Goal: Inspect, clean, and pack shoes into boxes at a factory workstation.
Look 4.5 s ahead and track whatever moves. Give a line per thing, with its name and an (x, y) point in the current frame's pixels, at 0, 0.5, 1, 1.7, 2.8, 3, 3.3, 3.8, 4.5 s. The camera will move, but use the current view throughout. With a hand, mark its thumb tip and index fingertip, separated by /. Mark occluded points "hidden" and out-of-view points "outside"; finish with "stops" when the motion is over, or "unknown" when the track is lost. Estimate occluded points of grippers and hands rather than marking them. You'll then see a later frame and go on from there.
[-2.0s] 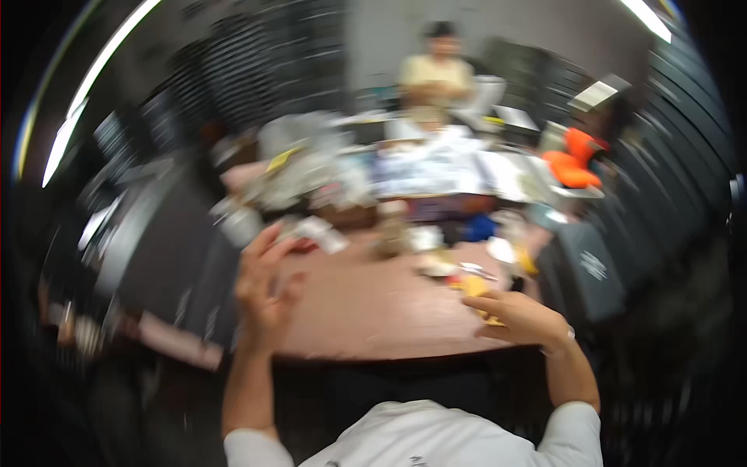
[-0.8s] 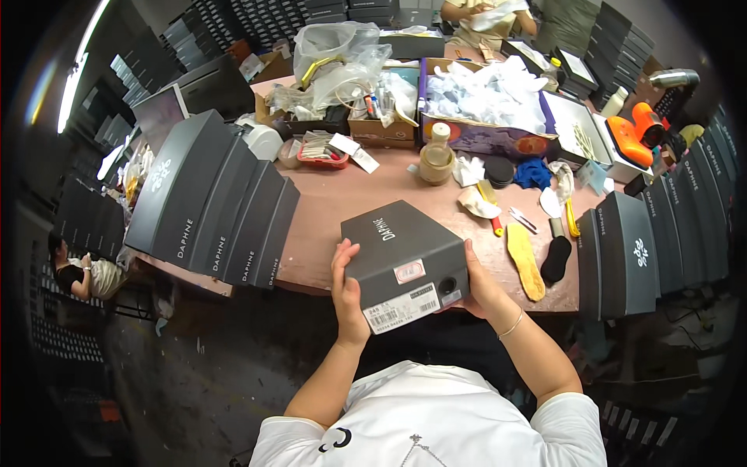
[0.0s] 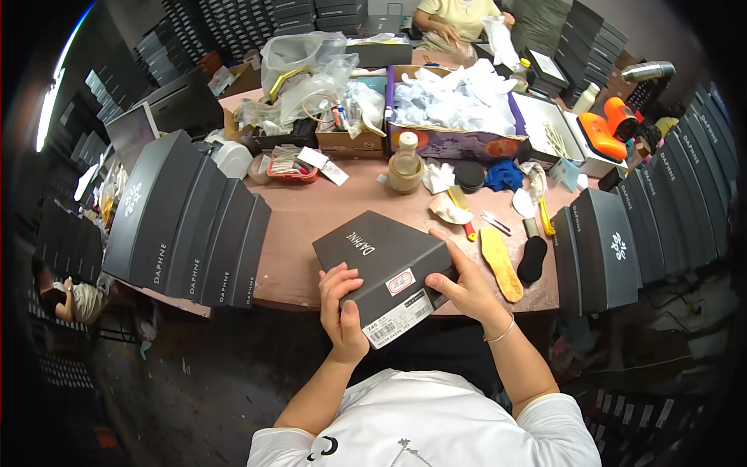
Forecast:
dark grey shoebox base with red-edged sticker: (391, 286) (385, 265) (390, 248) stops
grey DAPHNE box lid with green patch inside: (376, 251) (371, 247) (363, 245) (305, 271) stops
beige high-heeled shoe with gold buckle: hidden hidden hidden (380, 268) (369, 269) (392, 289) (407, 313) stops
left hand: (351, 301)/(359, 283) (358, 295)/(344, 274) (327, 264)/(318, 249) (356, 287)/(351, 275) (355, 284)/(345, 261) (369, 299)/(363, 272) (384, 310)/(379, 291) (386, 328)/(379, 298) (387, 324)/(378, 296)
right hand: (424, 281)/(432, 233) (420, 283)/(427, 250) (398, 255)/(401, 225) (409, 306)/(412, 289) (382, 337)/(381, 311) (399, 322)/(412, 278) (411, 334)/(416, 301) (415, 338)/(418, 308) unknown

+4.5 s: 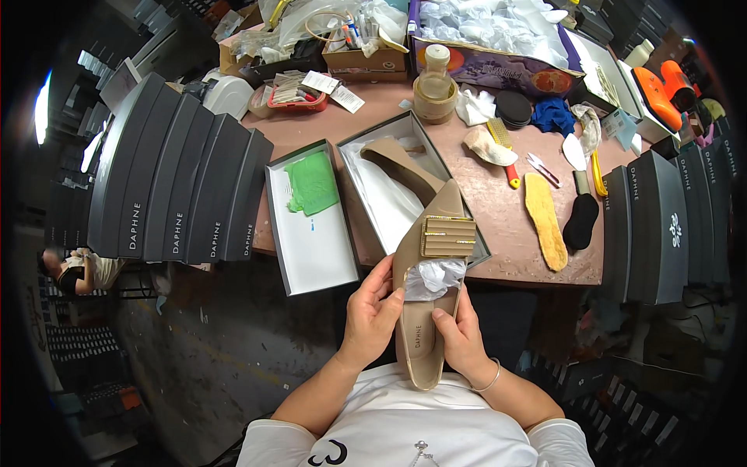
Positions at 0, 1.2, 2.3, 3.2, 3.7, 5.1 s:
beige high-heeled shoe with gold buckle: (430, 284) (432, 257) (388, 245) (410, 249) (388, 261) (373, 266)
left hand: (402, 292)/(394, 253) (416, 355)/(422, 319) (361, 309)/(368, 269) (390, 286)/(377, 240) (389, 296)/(351, 244) (374, 289)/(359, 249)

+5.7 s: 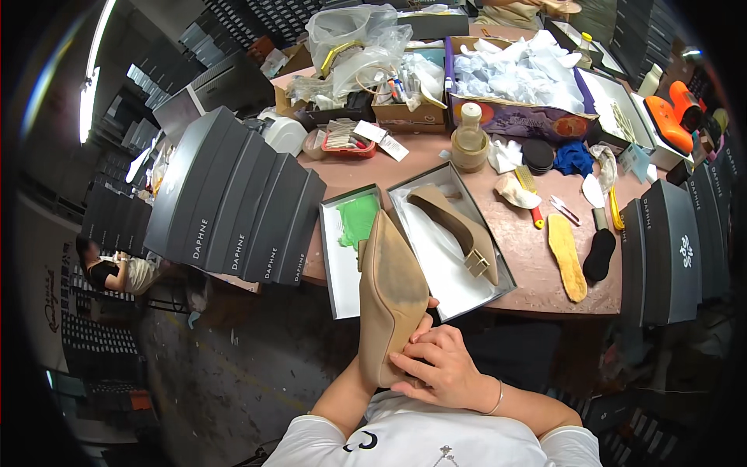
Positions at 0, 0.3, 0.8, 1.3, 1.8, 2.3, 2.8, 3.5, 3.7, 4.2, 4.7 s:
beige high-heeled shoe with gold buckle: (390, 294) (411, 262) (423, 265) (420, 266) (416, 265) (440, 269) (443, 276) (357, 279) (354, 271) (361, 268) (428, 238)
left hand: (384, 296)/(433, 297) (404, 266)/(415, 253) (426, 295)/(402, 254) (425, 303)/(390, 258) (422, 303)/(382, 262) (411, 288)/(400, 256) (417, 284)/(411, 264) (335, 289)/(319, 263) (334, 279)/(315, 254) (343, 277)/(321, 248) (329, 280)/(322, 262)
right hand: (398, 387)/(394, 358) (427, 356)/(455, 297) (456, 314)/(464, 283) (457, 315)/(460, 296) (452, 314)/(460, 294) (459, 303)/(446, 280) (457, 312)/(446, 289) (376, 304)/(360, 293) (374, 294)/(358, 283) (381, 292)/(364, 280) (450, 248)/(438, 234)

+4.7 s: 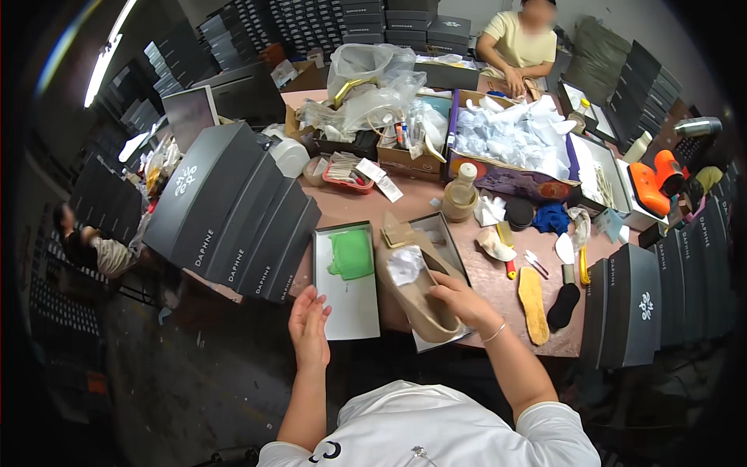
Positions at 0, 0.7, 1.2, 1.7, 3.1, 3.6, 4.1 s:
dark grey shoebox base with red-edged sticker: (439, 280) (439, 280) (439, 280) (439, 280) (548, 462) (574, 451) hidden
grey DAPHNE box lid with green patch inside: (345, 280) (345, 280) (336, 269) (445, 280) outside (584, 454) hidden
left hand: (321, 303)/(315, 286) (402, 313)/(408, 299) (369, 300)/(359, 302) (402, 308)/(387, 289) (473, 404)/(490, 384) (467, 387)/(470, 386) (132, 243)/(115, 233)
right hand: (432, 289)/(421, 275) (426, 316)/(432, 288) (424, 321)/(429, 290) (481, 282)/(479, 281) outside (490, 395)/(482, 394) (389, 316)/(384, 279)

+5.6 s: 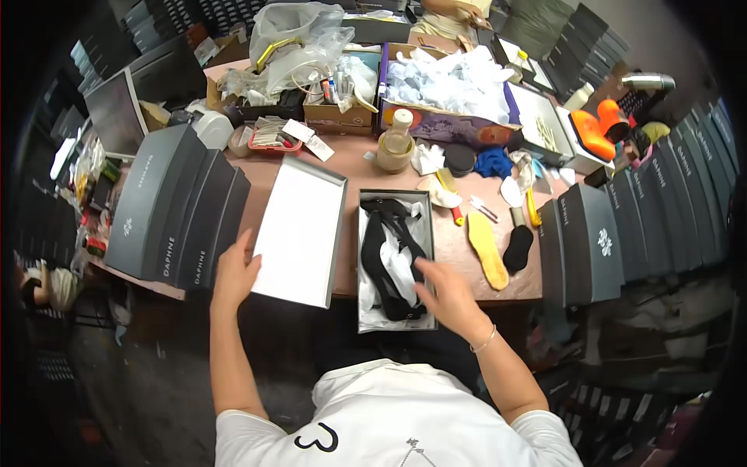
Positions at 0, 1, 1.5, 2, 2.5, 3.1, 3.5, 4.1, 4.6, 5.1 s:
black pointed slingback shoe: (379, 266) (373, 274) (361, 275) (367, 285) (361, 289) (358, 286) (362, 278) (366, 282) (350, 285) (363, 299)
white tissue paper wad: hidden (380, 249) (357, 253) (356, 256) (349, 260) (412, 233) (411, 234) (411, 234) (407, 228) (351, 250)
white toe-shaper insert: hidden hidden hidden hidden hidden (376, 278) (379, 268) (361, 263) (343, 261) (347, 258)
left hand: (261, 261)/(251, 233) (347, 245)/(382, 253) (329, 254)/(373, 257) (338, 261)/(375, 261) (327, 265)/(366, 265) (322, 263)/(364, 263) (328, 249)/(373, 251) (338, 261)/(366, 264) (351, 271)/(368, 270) (341, 272)/(370, 271)
right hand: (416, 288)/(420, 262) (378, 300)/(379, 279) (383, 256)/(388, 236) (364, 266)/(361, 249) (361, 275)/(360, 269) (400, 283)/(396, 258) (404, 283)/(390, 263) (364, 291)/(360, 279) (421, 235)/(427, 223) (341, 255)/(325, 232)

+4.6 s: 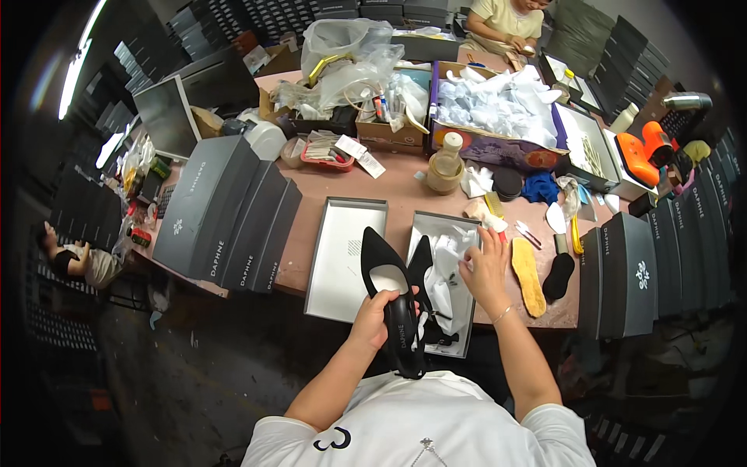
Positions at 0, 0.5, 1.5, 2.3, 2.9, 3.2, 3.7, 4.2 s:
black pointed slingback shoe: (392, 301) (404, 316) (407, 303) (408, 309) (461, 276) (454, 266) (444, 279) (422, 303)
white tissue paper wad: (453, 251) (396, 270) (408, 279) (411, 284) (476, 248) (469, 240) hidden hidden
white toe-shaper insert: (388, 278) (392, 275) (402, 268) (403, 275) (466, 244) (460, 239) hidden hidden
yellow brush with red handle: (497, 218) (497, 218) (497, 218) (497, 218) (497, 218) (507, 212) (503, 218) (447, 266)
left hand: (395, 288)/(411, 288) (385, 289)/(413, 290) (387, 273)/(416, 281) (402, 294)/(420, 298) (462, 265)/(474, 268) (471, 271)/(453, 245) (453, 285)/(444, 243) (435, 292)/(444, 288)
right hand: (465, 258)/(473, 246) (386, 272)/(373, 249) (409, 306)/(417, 277) (409, 292)/(422, 255) (507, 237)/(515, 223) (503, 230)/(507, 217) (518, 243)/(514, 225) (493, 227)/(491, 206)

